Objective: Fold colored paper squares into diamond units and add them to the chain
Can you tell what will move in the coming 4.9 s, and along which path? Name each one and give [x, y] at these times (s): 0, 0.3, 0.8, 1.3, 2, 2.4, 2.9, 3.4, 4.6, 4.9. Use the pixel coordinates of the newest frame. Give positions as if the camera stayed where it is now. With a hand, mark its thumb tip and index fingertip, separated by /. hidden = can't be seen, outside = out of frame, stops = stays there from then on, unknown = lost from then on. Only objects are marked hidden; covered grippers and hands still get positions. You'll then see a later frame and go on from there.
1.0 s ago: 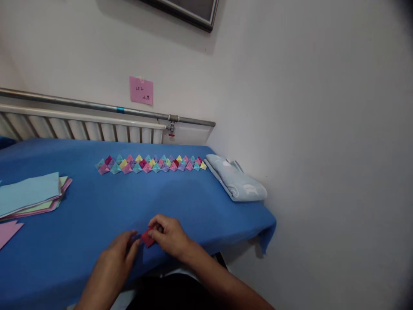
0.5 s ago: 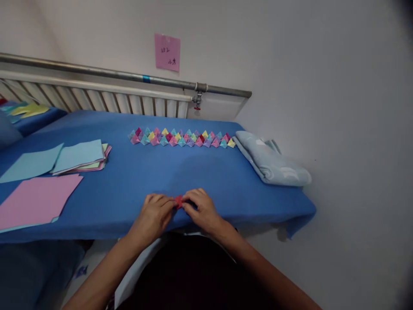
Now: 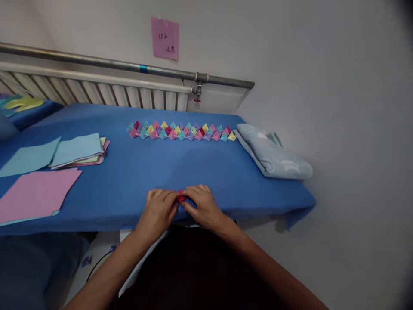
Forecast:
left hand: [177, 201]/[181, 197] [177, 199]/[179, 197] [177, 196]/[177, 196] [176, 190]/[174, 196] [178, 198]/[181, 196] [173, 205]/[181, 196] [176, 199]/[178, 200] [179, 195]/[182, 195] [179, 198]/[183, 199] [179, 206]/[184, 202]
right hand: [183, 201]/[180, 196] [183, 199]/[180, 198] [185, 194]/[184, 197] [185, 190]/[185, 196] [184, 190]/[187, 195] [182, 192]/[187, 194] [185, 192]/[188, 193] [192, 188]/[194, 185] [186, 199]/[182, 199] [187, 204]/[183, 202]

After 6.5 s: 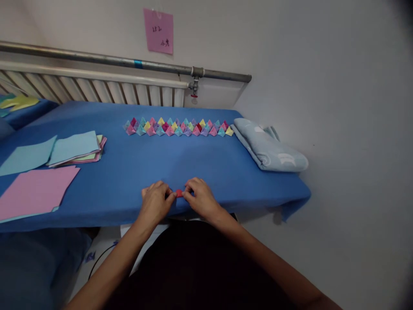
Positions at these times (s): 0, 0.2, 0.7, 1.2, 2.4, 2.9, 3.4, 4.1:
red folded paper unit: [179, 194] [179, 194] [180, 195] [179, 195] [180, 196] [178, 200] [187, 168] [182, 148]
left hand: [174, 192]/[171, 198] [175, 194]/[177, 193] [167, 208]/[178, 195] [164, 210]/[177, 199] [163, 209]/[172, 196] [173, 203]/[174, 198] [183, 167]/[185, 170] [181, 145]/[182, 149]
right hand: [185, 191]/[187, 196] [184, 191]/[186, 195] [185, 192]/[188, 194] [181, 193]/[185, 193] [187, 193]/[185, 190] [185, 197]/[180, 195] [192, 167]/[188, 167] [184, 147]/[181, 148]

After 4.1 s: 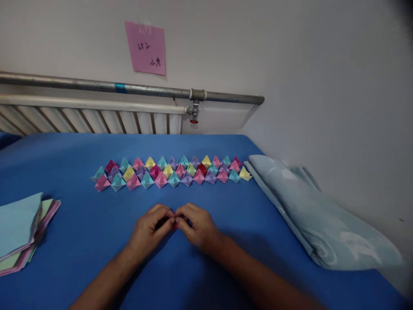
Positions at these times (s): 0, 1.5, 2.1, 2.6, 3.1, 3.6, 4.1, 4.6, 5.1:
red folded paper unit: [176, 221] [173, 223] [170, 224] [170, 226] [168, 229] [168, 229] [167, 229] [168, 231] [168, 233]
left hand: [173, 218]/[175, 223] [168, 221]/[168, 221] [159, 221]/[164, 217] [161, 223]/[165, 218] [163, 225]/[167, 218] [162, 224]/[164, 228] [164, 225]/[163, 231] [163, 225]/[162, 232] [162, 225]/[161, 233]
right hand: [179, 218]/[174, 221] [182, 220]/[181, 224] [183, 226]/[174, 225] [178, 224]/[172, 228] [174, 230]/[174, 238] [176, 224]/[174, 233] [173, 227]/[171, 227] [172, 223]/[172, 226] [173, 222]/[172, 226]

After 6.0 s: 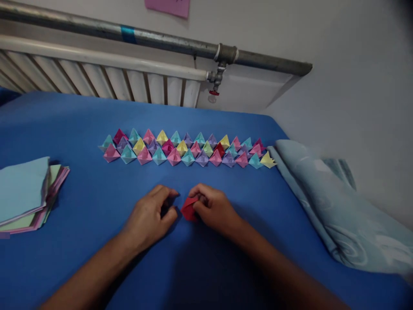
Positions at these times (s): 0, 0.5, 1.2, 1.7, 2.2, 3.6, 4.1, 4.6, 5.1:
red folded paper unit: [190, 208] [184, 214] [180, 212] [183, 213] [183, 212] [184, 209] [183, 210] [185, 212] [180, 212]
left hand: [173, 205]/[179, 196] [169, 195]/[175, 192] [174, 205]/[180, 203] [180, 210]/[182, 209] [179, 208]/[181, 207] [178, 204]/[177, 210] [178, 204]/[178, 209] [179, 203]/[179, 208] [165, 191]/[169, 188]
right hand: [195, 203]/[189, 202] [195, 203]/[189, 199] [191, 206]/[182, 200] [188, 213]/[182, 203] [186, 211]/[181, 206] [188, 203]/[186, 207] [189, 205]/[185, 209] [188, 202]/[185, 206] [201, 212]/[200, 218]

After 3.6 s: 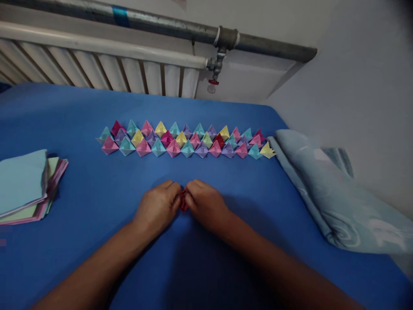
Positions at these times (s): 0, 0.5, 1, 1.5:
left hand: [178, 195]/[178, 201] [178, 195]/[178, 200] [179, 194]/[179, 199] [165, 182]/[169, 179]
right hand: [188, 194]/[186, 198] [189, 195]/[185, 199] [188, 193]/[185, 197] [201, 201]/[200, 207]

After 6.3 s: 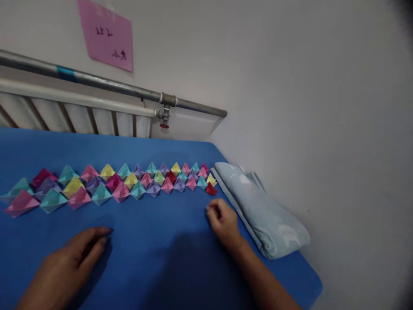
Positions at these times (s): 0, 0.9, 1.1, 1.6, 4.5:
right hand: [209, 206]/[207, 207] [155, 236]/[150, 239] [140, 241]/[137, 238] [131, 242]/[133, 239] unknown

